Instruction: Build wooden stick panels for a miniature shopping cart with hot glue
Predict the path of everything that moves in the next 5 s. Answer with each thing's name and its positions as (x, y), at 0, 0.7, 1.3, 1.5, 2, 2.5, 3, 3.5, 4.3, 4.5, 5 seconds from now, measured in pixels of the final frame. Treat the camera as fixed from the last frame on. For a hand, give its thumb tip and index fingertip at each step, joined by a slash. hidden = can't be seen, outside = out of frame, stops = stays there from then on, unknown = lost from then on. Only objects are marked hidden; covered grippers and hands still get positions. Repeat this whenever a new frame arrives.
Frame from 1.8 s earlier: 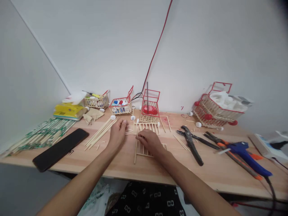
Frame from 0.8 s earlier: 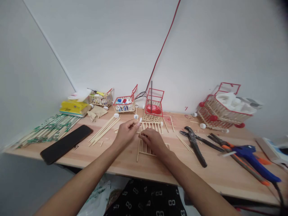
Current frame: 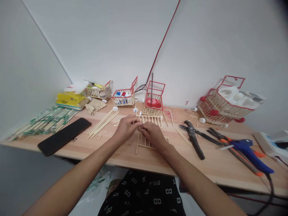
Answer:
short wooden stick: hidden hidden (141, 126) (143, 128) (145, 131) (143, 127) (141, 124) (141, 126) stops
short wooden stick: (138, 122) (140, 123) (145, 123) (147, 122) (150, 122) (146, 119) (147, 120) (151, 116) (161, 110) (158, 109) (159, 112)
left hand: (142, 123)/(141, 127) (142, 125)/(141, 127) (136, 133)/(139, 135) (133, 143)/(139, 140) unknown
right hand: (139, 129)/(141, 132) (144, 129)/(144, 134) (148, 127)/(145, 126) (147, 129)/(144, 130) (146, 129)/(143, 127) (142, 128)/(138, 124) (142, 124)/(140, 123) (150, 118)/(147, 124) (159, 112)/(154, 117) (155, 111)/(152, 116) (156, 116)/(153, 120)

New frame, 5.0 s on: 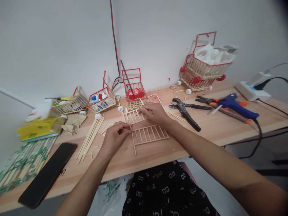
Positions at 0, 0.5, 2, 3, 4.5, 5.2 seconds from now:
left hand: (131, 131)/(132, 129) (132, 129)/(131, 130) (132, 130)/(131, 132) (132, 130)/(131, 132) (132, 141)/(134, 142) (132, 141)/(134, 142)
right hand: (141, 109)/(140, 114) (140, 110)/(139, 116) (136, 129)/(135, 130) (135, 130)/(135, 130) unknown

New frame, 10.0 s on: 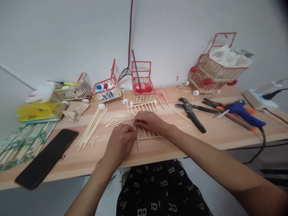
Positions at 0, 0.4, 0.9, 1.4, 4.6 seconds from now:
short wooden stick: hidden hidden hidden (148, 111) (134, 143)
left hand: (136, 134)/(138, 135) (136, 134)/(138, 135) (136, 134)/(138, 136) (136, 134)/(138, 134) (132, 141)/(139, 138)
right hand: (135, 124)/(136, 126) (134, 124)/(137, 126) (134, 124)/(136, 126) (144, 112)/(139, 115) unknown

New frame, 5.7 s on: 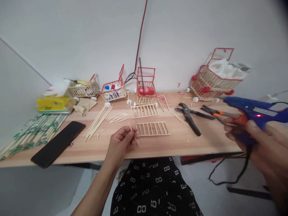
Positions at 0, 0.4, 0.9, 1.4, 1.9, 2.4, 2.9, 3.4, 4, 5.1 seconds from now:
blue hot glue gun: (252, 112) (207, 124) (183, 133) (178, 132) (175, 132) (173, 132) (172, 131) (172, 132) (172, 132) (167, 133)
short wooden stick: (134, 134) (131, 125) (133, 124) (134, 124) (133, 125) (132, 125) (132, 126) (132, 126) (132, 126) (130, 127)
left hand: (134, 131)/(135, 131) (131, 123)/(132, 123) (134, 122)/(133, 125) (133, 125)/(133, 125) (132, 125)/(133, 126) (131, 125)/(132, 126) stops
right hand: (241, 120)/(234, 119) (204, 134)/(194, 134) (182, 142)/(176, 150) (176, 142)/(172, 150) (172, 141)/(169, 151) (170, 142)/(173, 156) (169, 141)/(175, 156) (169, 142)/(176, 158) (169, 143)/(176, 158) (165, 144)/(171, 155)

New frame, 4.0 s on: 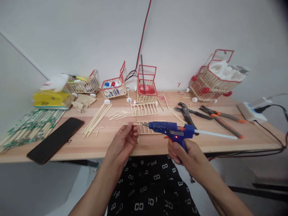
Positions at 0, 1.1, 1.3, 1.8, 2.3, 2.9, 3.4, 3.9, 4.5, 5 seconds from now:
blue hot glue gun: (173, 131) (168, 132) (167, 131) (165, 130) (164, 129) (166, 128) (169, 127) (166, 129) (168, 129) (171, 137)
right hand: (170, 141)/(176, 156) (165, 142)/(170, 153) (165, 141)/(170, 150) (164, 139)/(168, 151) (164, 138)/(167, 149) (166, 136)/(169, 149) (168, 137)/(172, 149) (166, 138)/(170, 150) (168, 138)/(171, 150) (166, 146)/(172, 154)

